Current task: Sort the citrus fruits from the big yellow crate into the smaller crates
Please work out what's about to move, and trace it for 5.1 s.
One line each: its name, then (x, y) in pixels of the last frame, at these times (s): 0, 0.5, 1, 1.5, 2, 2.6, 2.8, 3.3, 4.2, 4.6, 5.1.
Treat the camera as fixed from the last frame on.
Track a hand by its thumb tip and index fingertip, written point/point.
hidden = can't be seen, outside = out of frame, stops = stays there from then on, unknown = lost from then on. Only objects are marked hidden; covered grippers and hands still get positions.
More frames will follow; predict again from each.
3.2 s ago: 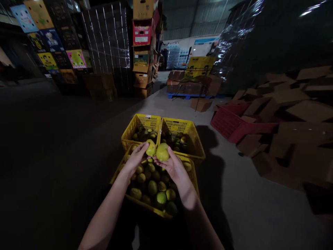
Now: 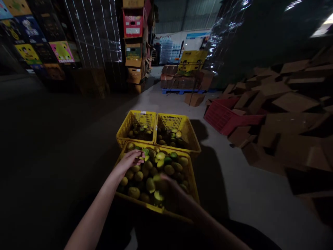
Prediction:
small yellow lemon: hidden hidden hidden hidden (128, 145) (120, 146) (133, 147) (157, 148) (162, 147) (159, 147) (156, 149)
medium dull yellow lemon: hidden hidden hidden hidden hidden (153, 152) (157, 152) (176, 154) (176, 149) (171, 147) (169, 150)

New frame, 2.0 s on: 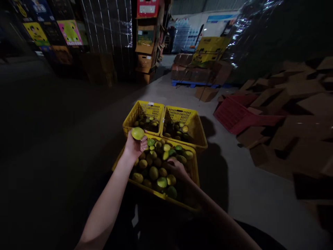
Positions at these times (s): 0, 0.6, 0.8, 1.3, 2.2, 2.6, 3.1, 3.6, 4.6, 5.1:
small yellow lemon: (137, 133) (129, 133) (143, 136) (167, 139) (172, 138) (168, 138) (166, 140) (165, 139) (166, 140) (164, 136)
medium dull yellow lemon: hidden (159, 143) (164, 143) (185, 146) (187, 141) (181, 139) (179, 141) (179, 141) (178, 144) (180, 139)
left hand: (134, 126)/(145, 132) (125, 126)/(133, 132) (142, 129)/(142, 135) (172, 144)/(166, 131) (170, 140)/(168, 132) (164, 137)/(165, 133) (175, 144)/(171, 139) (171, 147)/(167, 131) (164, 134)/(168, 143) (168, 143)/(163, 130)
right hand: (167, 163)/(169, 162) (157, 146)/(160, 143) (162, 148)/(163, 141) (181, 150)/(180, 140) (188, 143)/(186, 137) (190, 138)/(184, 137) (181, 141)/(174, 139) (177, 146)/(179, 135) (185, 137)/(173, 141) (178, 144)/(184, 134)

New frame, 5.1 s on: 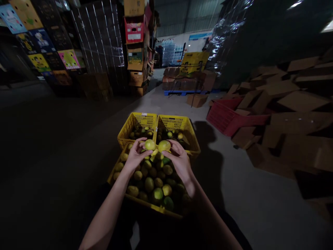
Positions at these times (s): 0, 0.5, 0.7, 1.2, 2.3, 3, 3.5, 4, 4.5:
medium dull yellow lemon: (164, 147) (166, 146) (166, 146) (164, 148) (174, 153) (156, 173) (154, 168) hidden hidden
left hand: (153, 151)/(148, 139) (146, 145)/(146, 142) (147, 147)/(146, 144) (141, 147)/(147, 137) unknown
right hand: (162, 152)/(168, 142) (172, 145)/(169, 145) (169, 146)/(169, 145) (170, 150)/(169, 145) (175, 146)/(173, 147) (153, 165)/(153, 167) (163, 156)/(164, 159) (171, 157)/(168, 153) (182, 151)/(181, 147)

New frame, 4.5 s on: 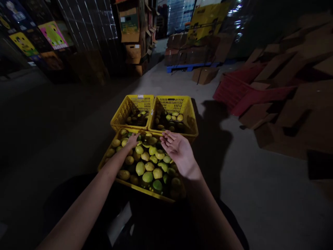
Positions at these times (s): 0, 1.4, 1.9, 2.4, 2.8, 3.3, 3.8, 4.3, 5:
large light green citrus: hidden (194, 137) (174, 142) (159, 150) (156, 151) (159, 149) (147, 140) (145, 139) (142, 136)
dark green lime: hidden hidden (141, 129) (131, 135) (138, 142) (138, 142) (134, 139) (131, 140) (126, 136)
left hand: (139, 143)/(141, 135) (165, 149)/(164, 146) (138, 120)/(148, 127) (129, 135)/(134, 132) (140, 153)/(141, 133) (132, 147)/(140, 135) (128, 131)/(137, 143) (130, 137)/(135, 137) (120, 139)/(124, 133)
right hand: (170, 135)/(169, 131) (201, 127)/(197, 128) (179, 130)/(175, 132) (162, 137)/(158, 143) (164, 137)/(154, 141) (164, 135)/(158, 138) (152, 134)/(144, 138) (145, 138)/(146, 136) (142, 145)/(149, 134)

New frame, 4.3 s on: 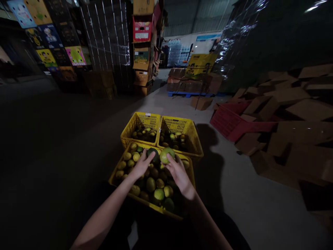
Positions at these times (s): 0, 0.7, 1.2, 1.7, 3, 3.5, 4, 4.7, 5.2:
large light green citrus: (167, 156) (165, 152) (159, 158) (162, 161) (180, 161) (178, 150) (176, 141) stops
dark green lime: (152, 155) (152, 150) (146, 156) (149, 159) hidden hidden hidden hidden hidden
left hand: (154, 152)/(155, 153) (148, 153)/(148, 148) (152, 157)/(149, 146) (158, 166)/(155, 148) (143, 161)/(142, 157) (135, 168)/(139, 164) (131, 177)/(129, 172) (131, 179)/(129, 168) (138, 174)/(131, 162)
right hand: (168, 154)/(167, 152) (167, 161)/(171, 151) (166, 158)/(162, 150) (158, 167)/(160, 154) (182, 154)/(180, 156) unknown

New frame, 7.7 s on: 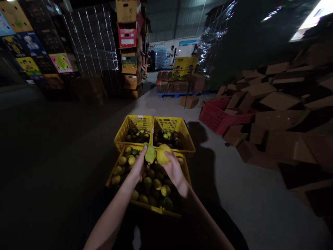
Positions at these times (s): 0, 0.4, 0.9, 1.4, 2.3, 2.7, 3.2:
elongated yellow-green lemon: hidden (145, 147) (143, 149) (130, 148) (148, 158) (150, 160) (146, 157)
large deep yellow lemon: (164, 154) (161, 150) (162, 150) (159, 155) (162, 159) (166, 162) (158, 157)
right hand: (164, 152)/(163, 149) (166, 147)/(163, 146) (165, 151)/(165, 146) (163, 151)/(158, 152) (170, 150)/(163, 150) (174, 152)/(165, 154) (161, 150)/(159, 152)

